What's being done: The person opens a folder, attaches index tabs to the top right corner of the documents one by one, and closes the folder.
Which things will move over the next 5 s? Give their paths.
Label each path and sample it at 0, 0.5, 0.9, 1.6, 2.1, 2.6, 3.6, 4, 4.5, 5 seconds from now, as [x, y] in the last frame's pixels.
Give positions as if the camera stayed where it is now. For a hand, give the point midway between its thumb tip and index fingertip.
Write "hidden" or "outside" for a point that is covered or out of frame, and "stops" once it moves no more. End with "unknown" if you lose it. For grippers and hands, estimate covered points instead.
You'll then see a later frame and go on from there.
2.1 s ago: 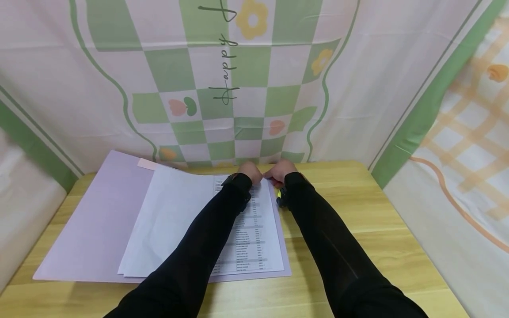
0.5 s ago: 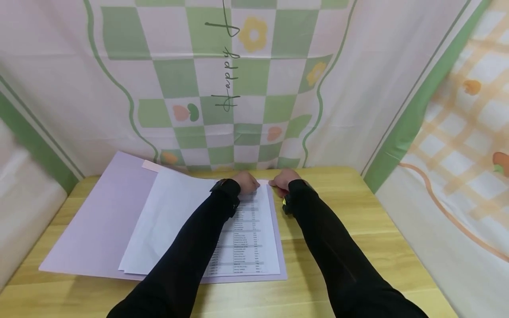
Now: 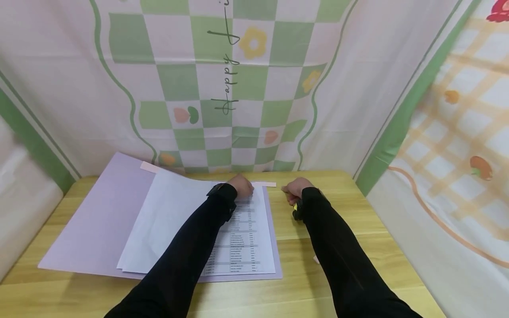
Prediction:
printed white document page: [241, 231] [241, 231] [241, 231] [241, 231] [241, 231] [237, 225] [236, 222] [232, 216] [230, 214] [238, 217]
pink index tab: [265, 184] [265, 184] [265, 184] [265, 184] [265, 184] [265, 184] [267, 182] [255, 173] [249, 171] [267, 180]
right hand: [293, 194] [298, 209] [296, 213] [291, 248] [282, 254] [284, 267] [269, 248] [259, 254] [267, 257] [270, 260]

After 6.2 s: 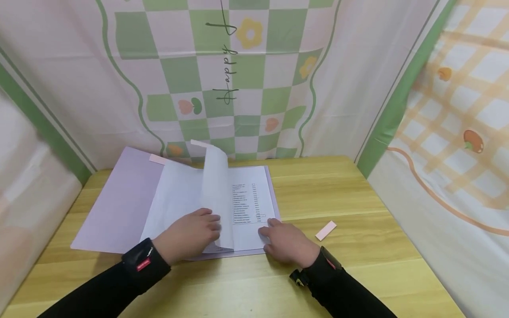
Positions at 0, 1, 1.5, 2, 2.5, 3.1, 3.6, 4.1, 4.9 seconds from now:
printed white document page: [216, 196] [187, 206] stops
left hand: [217, 239] [173, 246] [171, 247] [173, 251] [219, 245] [226, 252] [219, 255] stops
right hand: [271, 242] [272, 241] [272, 240] [271, 240] [271, 239] [268, 234] [222, 225] [224, 197] [225, 177]

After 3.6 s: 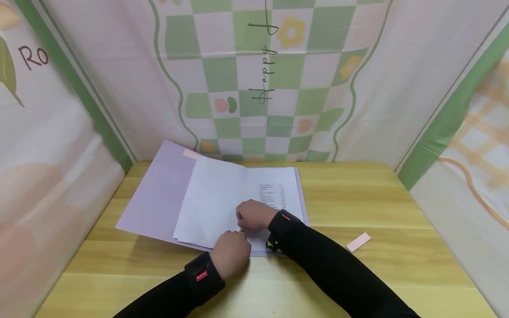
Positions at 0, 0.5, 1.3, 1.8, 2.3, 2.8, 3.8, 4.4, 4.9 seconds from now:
pad of pink index tabs: [359, 242] [359, 242] [359, 242] [359, 242] [359, 242] [359, 241] [359, 240] [349, 234] [327, 224]
left hand: [246, 254] [245, 252] [245, 254] [245, 253] [245, 252] [245, 254] [250, 256] [252, 257] [259, 250]
right hand: [249, 224] [252, 196] [253, 176] [254, 173] unknown

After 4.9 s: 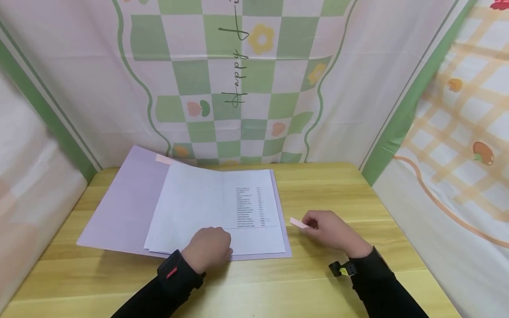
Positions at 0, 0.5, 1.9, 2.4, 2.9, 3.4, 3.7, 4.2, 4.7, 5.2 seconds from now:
pad of pink index tabs: [300, 223] [269, 214] [247, 206] [246, 209] [245, 211] [243, 211] [240, 211] [238, 208] [263, 226] [301, 246]
pink index tab: hidden hidden hidden hidden [249, 210] [247, 208] [244, 209] [256, 204] [277, 196] [297, 191]
left hand: [234, 253] [261, 216] [258, 207] [258, 210] [260, 213] [257, 214] [255, 214] [240, 205] [267, 224] [311, 252]
right hand: [312, 230] [280, 221] [261, 211] [263, 213] [263, 218] [263, 217] [262, 218] [271, 212] [293, 203] [314, 200]

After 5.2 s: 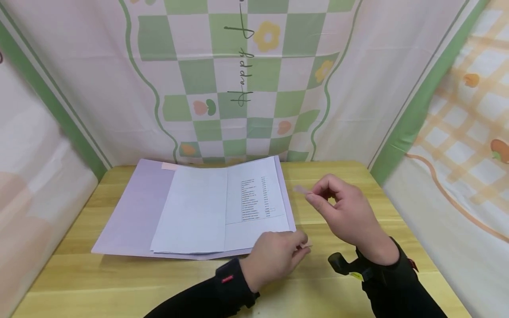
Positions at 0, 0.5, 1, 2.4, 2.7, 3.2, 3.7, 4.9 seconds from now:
pad of pink index tabs: [305, 245] [316, 254] [314, 249] [334, 239] [333, 237] [333, 238] [331, 248] [331, 248]
pink index tab: [302, 190] [314, 191] [313, 192] [316, 196] [317, 197] [318, 195] [316, 192] [300, 175]
left hand: [317, 251] [334, 271] [328, 278] [334, 270] [335, 271] [333, 257] [283, 199] [276, 224]
right hand: [320, 199] [331, 201] [331, 202] [333, 204] [334, 206] [336, 204] [334, 202] [313, 180]

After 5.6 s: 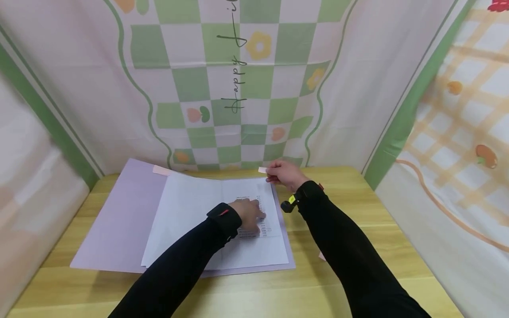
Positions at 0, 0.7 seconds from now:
left hand: [272, 226] [263, 181]

